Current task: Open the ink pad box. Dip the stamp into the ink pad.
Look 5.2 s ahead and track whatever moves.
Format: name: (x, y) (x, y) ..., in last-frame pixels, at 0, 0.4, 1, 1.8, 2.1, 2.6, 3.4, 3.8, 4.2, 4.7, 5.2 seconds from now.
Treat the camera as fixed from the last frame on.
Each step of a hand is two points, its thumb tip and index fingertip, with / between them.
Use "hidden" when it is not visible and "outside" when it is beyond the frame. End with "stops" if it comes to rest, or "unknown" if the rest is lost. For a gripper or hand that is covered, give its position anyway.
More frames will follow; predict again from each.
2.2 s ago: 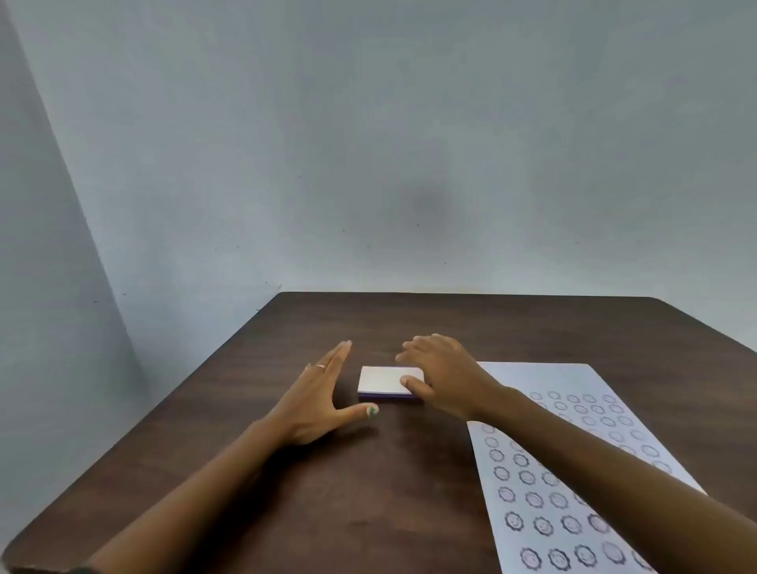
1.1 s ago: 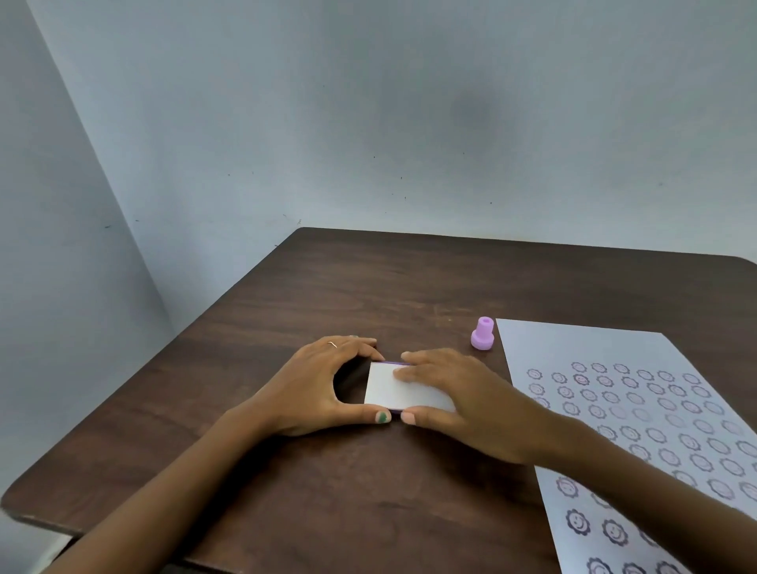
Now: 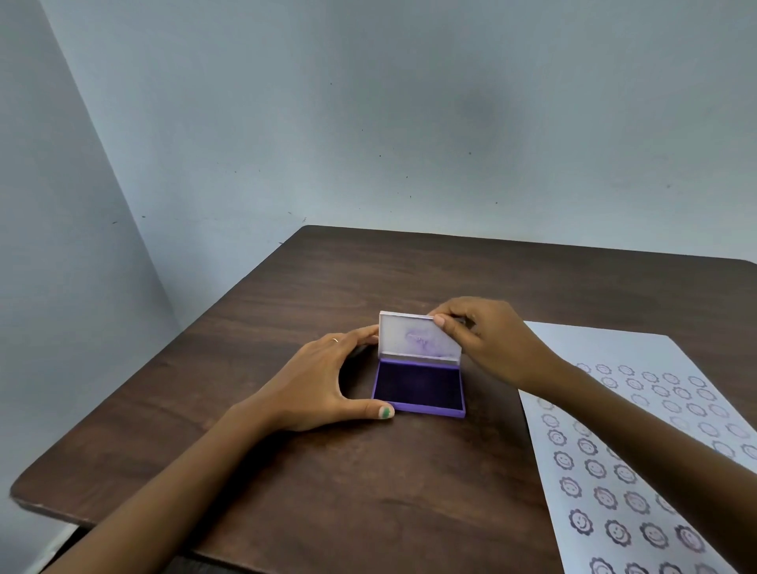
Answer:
small lilac stamp: hidden hidden hidden (486, 338) (482, 358) (489, 355) (555, 317) (556, 315) (557, 317) (538, 331) (458, 364)
round stamp cap with yellow smiley: hidden hidden hidden (481, 351) (477, 371) (484, 368) (535, 317) (518, 313) (496, 356) stops
left hand: (395, 412)/(388, 322) (393, 410)/(383, 310) (391, 412)/(393, 356) (383, 416)/(389, 365) (376, 414)/(391, 365) (381, 408)/(391, 349) (553, 324)/(539, 313) (528, 319)/(523, 310) (511, 356)/(501, 329) (440, 343)/(439, 318) (383, 422)/(399, 353)
right hand: (435, 315)/(424, 314) (436, 322)/(431, 319) (434, 321)/(429, 318) (474, 343)/(475, 324) (469, 358)/(462, 342) (478, 353)/(471, 335) (561, 305)/(536, 325) (552, 310)/(543, 302) (549, 311)/(553, 302) (525, 334)/(531, 314) (456, 366)/(448, 340)

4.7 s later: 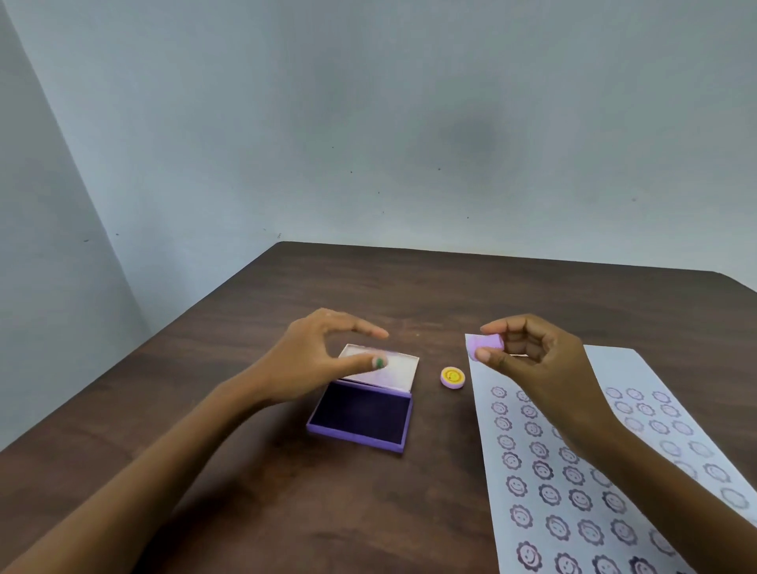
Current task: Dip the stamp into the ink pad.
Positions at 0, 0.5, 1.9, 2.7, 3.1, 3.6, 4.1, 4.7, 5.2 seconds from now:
purple ink pad box with white lid: (364, 404) (357, 406) (354, 417) (358, 418) (352, 417) (356, 415) (357, 415) (361, 416) (364, 405)
small lilac stamp: (485, 347) (405, 381) (325, 405) (327, 405) (324, 409) (322, 409) (322, 409) (328, 403) (368, 334)
left hand: (386, 361)/(390, 334) (325, 446)/(350, 371) (327, 441)/(347, 378) (327, 441)/(347, 379) (327, 442)/(347, 382) (325, 443)/(346, 380) (325, 442)/(347, 379) (331, 446)/(349, 383) (329, 444)/(351, 374)
right hand: (478, 349)/(484, 329) (402, 385)/(394, 357) (322, 415)/(306, 392) (328, 415)/(315, 394) (326, 418)/(309, 406) (324, 414)/(312, 409) (327, 418)/(310, 406) (321, 410)/(316, 385) (385, 339)/(368, 321)

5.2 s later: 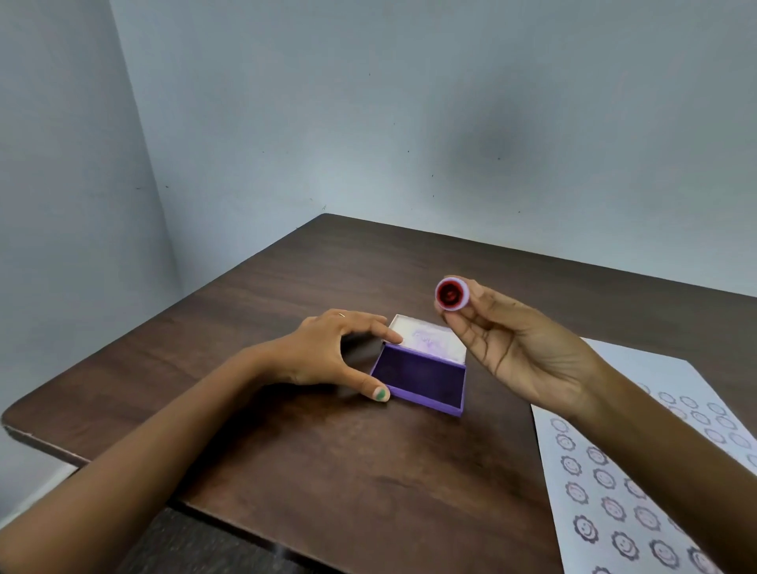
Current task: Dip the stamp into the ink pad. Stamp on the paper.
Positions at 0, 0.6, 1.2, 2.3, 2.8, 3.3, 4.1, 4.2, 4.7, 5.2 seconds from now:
small lilac stamp: (453, 293) (534, 296) (623, 333) (578, 364) (576, 365) (574, 365) (574, 365) (575, 365) (574, 364) (632, 333)
left hand: (391, 397)/(410, 338) (388, 336)/(398, 323) (602, 388)/(566, 330) (605, 418)/(557, 342) (604, 419)/(558, 341) (609, 418)/(557, 341) (608, 417)/(559, 341) (607, 417)/(558, 341) (607, 419)/(558, 341) (611, 423)/(556, 342)
right hand: (477, 298)/(450, 283) (567, 299)/(535, 282) (631, 327)/(629, 310) (579, 355)/(569, 334) (576, 359)/(566, 336) (570, 360)/(564, 335) (566, 366)/(563, 339) (567, 366)/(565, 339) (568, 362)/(566, 335) (630, 330)/(634, 311)

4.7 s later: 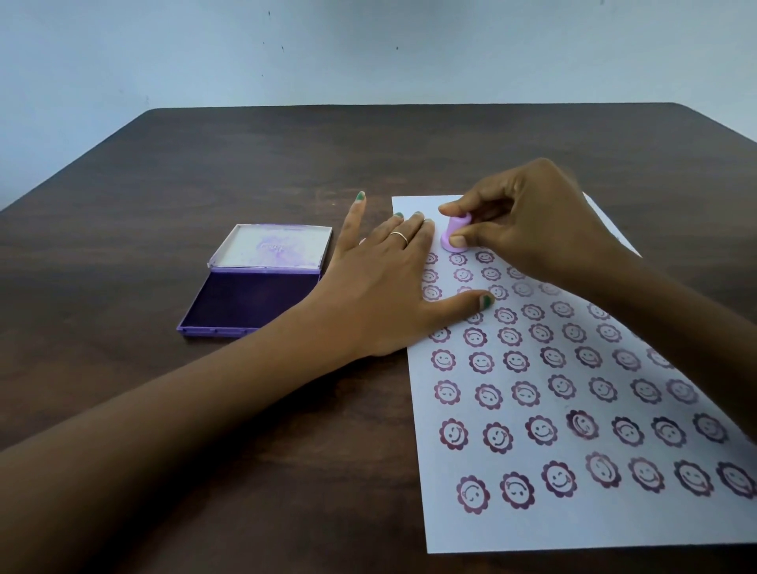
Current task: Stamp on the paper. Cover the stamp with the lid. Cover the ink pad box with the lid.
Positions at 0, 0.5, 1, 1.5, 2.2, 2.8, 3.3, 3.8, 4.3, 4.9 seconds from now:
small lilac stamp: (455, 233) (517, 171) (521, 177) (515, 172) (486, 176) (452, 178) (447, 191) (460, 185) (466, 172) (326, 202)
round stamp cap with yellow smiley: hidden hidden hidden (370, 240) (417, 182) (427, 190) (432, 199) (446, 190) (458, 176) (350, 213)
left hand: (487, 291)/(438, 208) (491, 295)/(436, 210) (488, 292)/(439, 211) (401, 229)/(398, 212) (424, 184)/(419, 179) (427, 188)/(429, 177) (431, 199)/(427, 182) (430, 186)/(426, 167) (249, 276)/(260, 190) (224, 346)/(228, 195)
right hand: (447, 232)/(443, 199) (508, 170)/(516, 143) (524, 173)/(522, 154) (526, 172)/(516, 154) (501, 183)/(488, 164) (484, 203)/(461, 175) (467, 210)/(456, 184) (472, 196)/(469, 170) (483, 175)/(490, 141) (367, 195)/(348, 179)

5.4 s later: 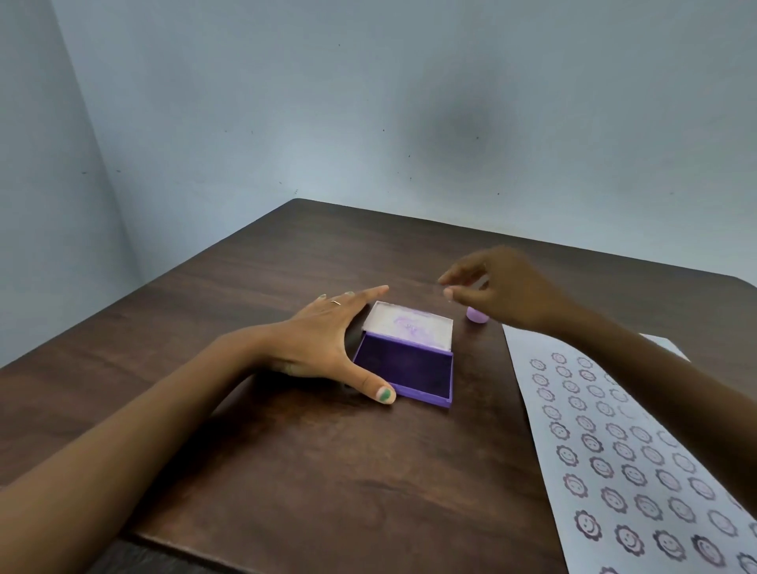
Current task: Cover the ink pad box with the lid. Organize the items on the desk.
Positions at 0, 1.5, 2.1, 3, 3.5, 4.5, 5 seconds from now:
purple ink pad box with white lid: (405, 357) (406, 364) (404, 369) (417, 353) (419, 324) (423, 303) (423, 303)
left hand: (393, 399)/(395, 286) (396, 400)/(401, 317) (395, 394)/(405, 334) (426, 377)/(425, 321) (423, 359)/(426, 306) (433, 357)/(428, 287) (433, 359)/(430, 287)
right hand: (444, 288)/(437, 282) (424, 342)/(396, 309) (425, 392)/(409, 369) (438, 373)/(435, 354) (449, 334)/(436, 338) (503, 330)/(519, 299) (502, 330)/(518, 299)

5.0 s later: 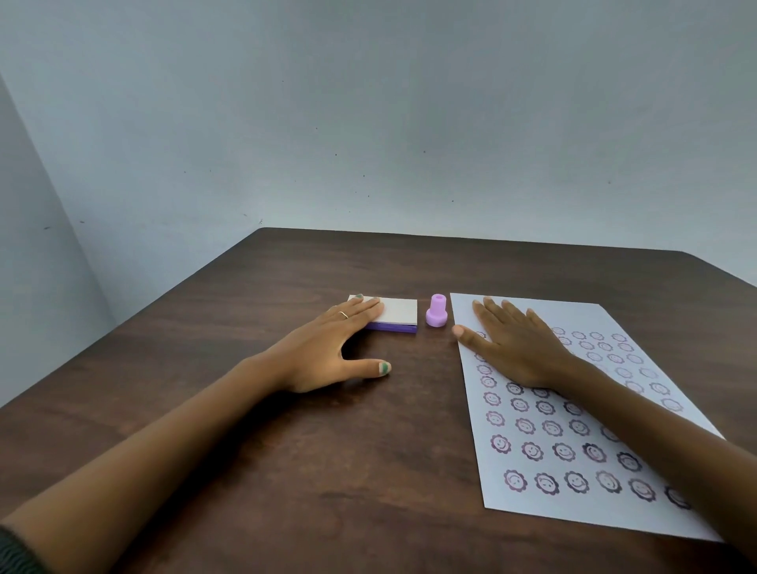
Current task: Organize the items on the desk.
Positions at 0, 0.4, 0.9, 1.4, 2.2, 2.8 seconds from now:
left hand: (390, 367)/(386, 299) (392, 365)/(384, 297) (387, 343)/(373, 291) (409, 333)/(394, 290) (401, 333)/(388, 300) (403, 337)/(386, 299)
right hand: (458, 330)/(474, 299) (458, 329)/(474, 299) (464, 327)/(475, 302) (465, 324)/(474, 300) (469, 326)/(475, 303) (464, 314)/(478, 285)

